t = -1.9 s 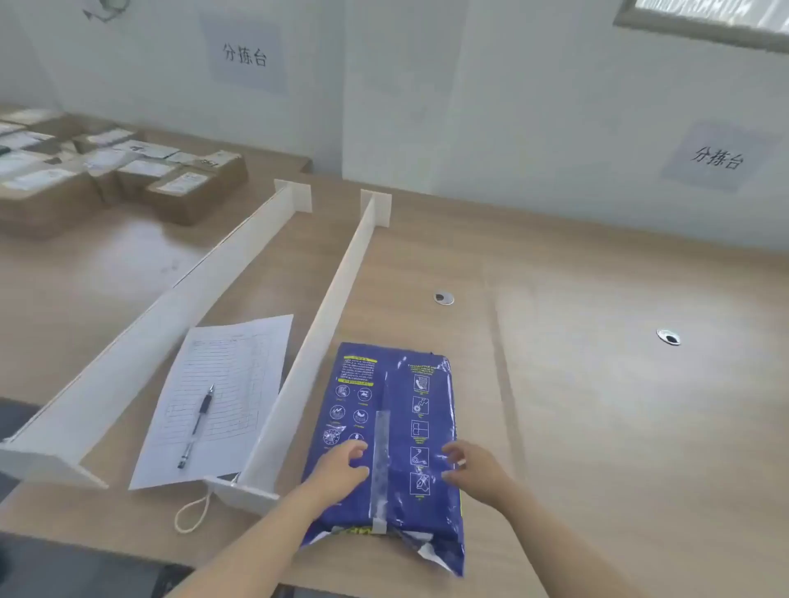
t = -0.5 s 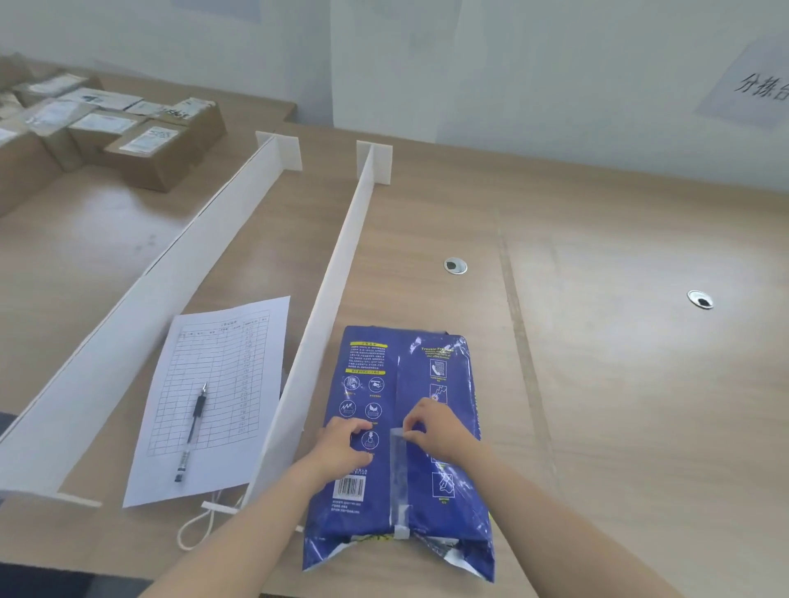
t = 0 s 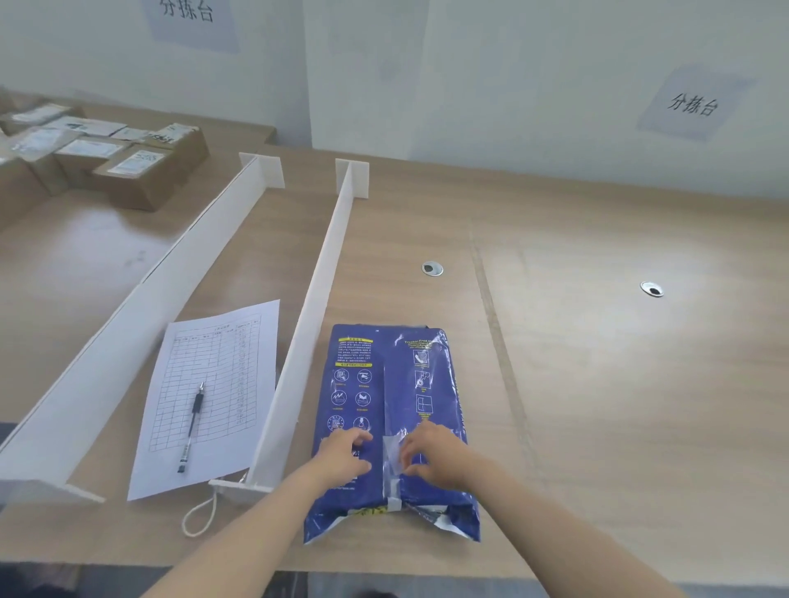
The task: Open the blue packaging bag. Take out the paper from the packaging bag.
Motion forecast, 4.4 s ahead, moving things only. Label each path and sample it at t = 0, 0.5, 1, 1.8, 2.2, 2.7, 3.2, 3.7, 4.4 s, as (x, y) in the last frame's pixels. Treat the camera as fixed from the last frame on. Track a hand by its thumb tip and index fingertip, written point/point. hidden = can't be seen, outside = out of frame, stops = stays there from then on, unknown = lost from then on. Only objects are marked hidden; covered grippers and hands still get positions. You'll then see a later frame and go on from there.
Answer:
clear tape strip: (392, 471) (397, 495) (448, 560) hidden hidden hidden hidden hidden hidden
left hand: (368, 465)/(369, 437) (364, 465)/(370, 439) (373, 472)/(378, 446) (371, 502)/(378, 449) (375, 498)/(380, 451) (346, 453)/(365, 407) (328, 435)/(330, 420) (333, 481)/(345, 474) (369, 492)/(375, 455)
right hand: (403, 463)/(404, 465) (419, 512)/(416, 514) (499, 560)/(499, 567) (391, 512)/(390, 454) (393, 563)/(393, 510) (430, 450)/(418, 431) (473, 428)/(470, 417) (452, 458)/(434, 443) (417, 477)/(407, 455)

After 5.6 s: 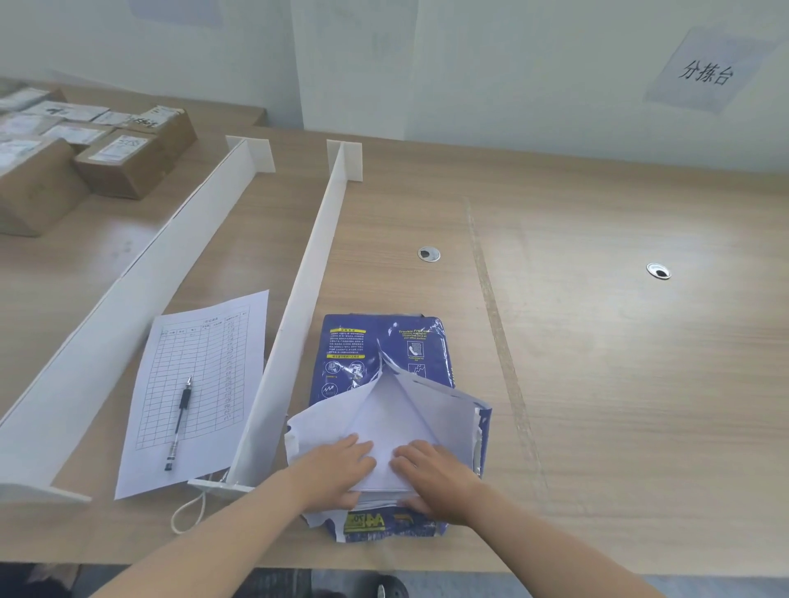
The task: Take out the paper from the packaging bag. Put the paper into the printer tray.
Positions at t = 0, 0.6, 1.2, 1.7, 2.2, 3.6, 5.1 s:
stack of white paper: (385, 449) (380, 439) (372, 432) (417, 422) (463, 413) (696, 379) outside
left hand: (356, 482)/(363, 455) (356, 441)/(357, 455) (345, 440)/(366, 472) (361, 408)/(379, 386) (385, 388)/(403, 374) (581, 380)/(596, 338) outside
right hand: (400, 494)/(394, 455) (440, 533)/(414, 488) (436, 428)/(391, 403) (470, 412)/(427, 412) (491, 448)/(473, 435) (749, 474)/(775, 420) outside

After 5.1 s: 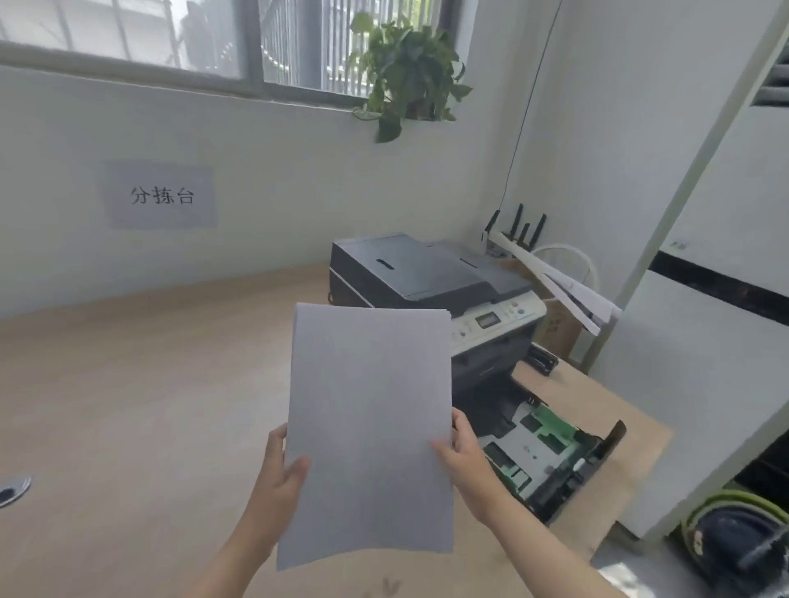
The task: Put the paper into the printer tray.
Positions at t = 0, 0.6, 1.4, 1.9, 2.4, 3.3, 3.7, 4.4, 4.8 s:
stack of white paper: (370, 432) (397, 416) (389, 425) (381, 429) (390, 398) (552, 397) (556, 413) (538, 440) (530, 436)
left hand: (308, 452)/(309, 429) (353, 471)/(350, 461) (366, 453)/(321, 441) (351, 469)/(314, 452) (349, 447)/(327, 414) (525, 413)/(507, 378) (540, 435)/(518, 397) (519, 455)/(491, 439) (505, 449)/(484, 430)
right hand: (424, 438)/(427, 410) (444, 423)/(432, 403) (426, 420)/(417, 389) (422, 431)/(412, 406) (437, 403)/(433, 378) (571, 389)/(557, 363) (573, 403)/(547, 391) (553, 417)/(534, 410) (542, 413)/(523, 395)

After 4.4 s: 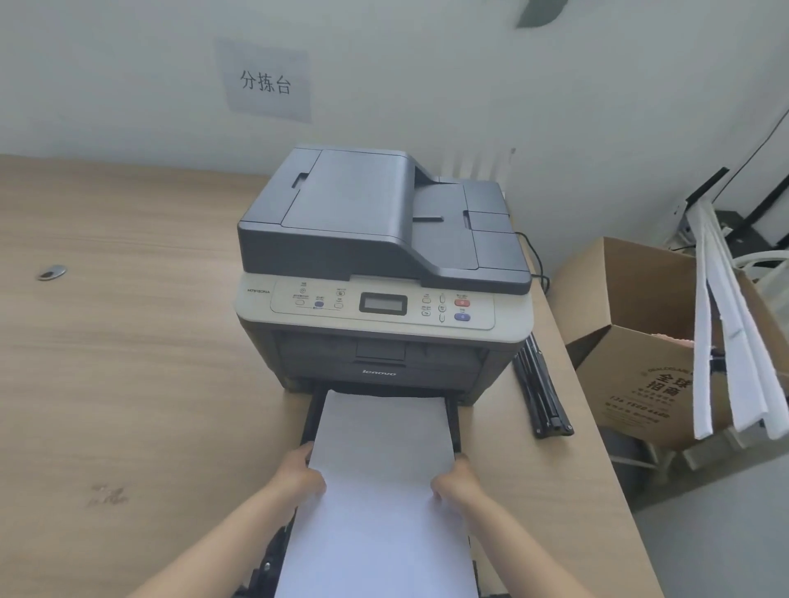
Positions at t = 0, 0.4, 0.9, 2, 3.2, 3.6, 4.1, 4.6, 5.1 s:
stack of white paper: (381, 496) (379, 483) (377, 473) (375, 466) (376, 465) (376, 465) (376, 465) (376, 465) (377, 417)
black printer paper tray: (380, 518) (380, 518) (380, 518) (380, 518) (375, 491) (375, 490) (374, 495) (374, 491) (376, 442)
left hand: (316, 489)/(326, 450) (314, 471)/(330, 434) (316, 458)/(333, 420) (322, 460)/(334, 413) (290, 498)/(318, 467) (291, 500)/(308, 463) (270, 574)/(284, 543) (229, 591)/(253, 558) (257, 479)/(261, 463)
right hand: (443, 487)/(440, 460) (436, 471)/(447, 433) (434, 464)/(446, 420) (435, 483)/(414, 440) (474, 509)/(452, 465) (473, 500)/(453, 468) (462, 589)/(450, 561) outside/(452, 568) (474, 505)/(476, 486)

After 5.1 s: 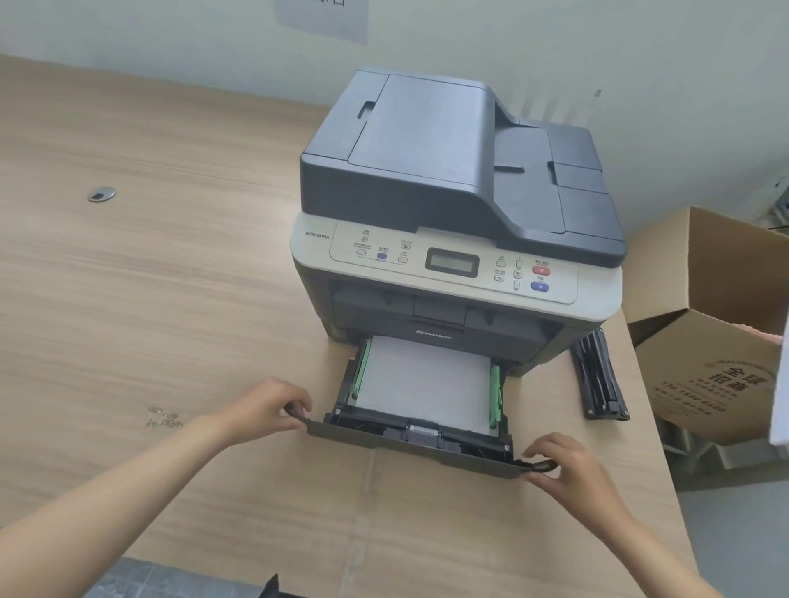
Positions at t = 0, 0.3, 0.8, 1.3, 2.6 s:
stack of white paper: (427, 380) (431, 359) hidden hidden hidden
black printer paper tray: (424, 404) (427, 383) (429, 365) (432, 362) (426, 351)
left hand: (305, 425)/(308, 409) (323, 383)/(309, 329) (332, 355)/(311, 296) (348, 356)/(328, 317) (267, 277)/(250, 239)
right hand: (520, 479)/(523, 461) (514, 424)/(562, 368) (512, 393)/(547, 349) (515, 388)/(547, 348) (581, 350)/(607, 324)

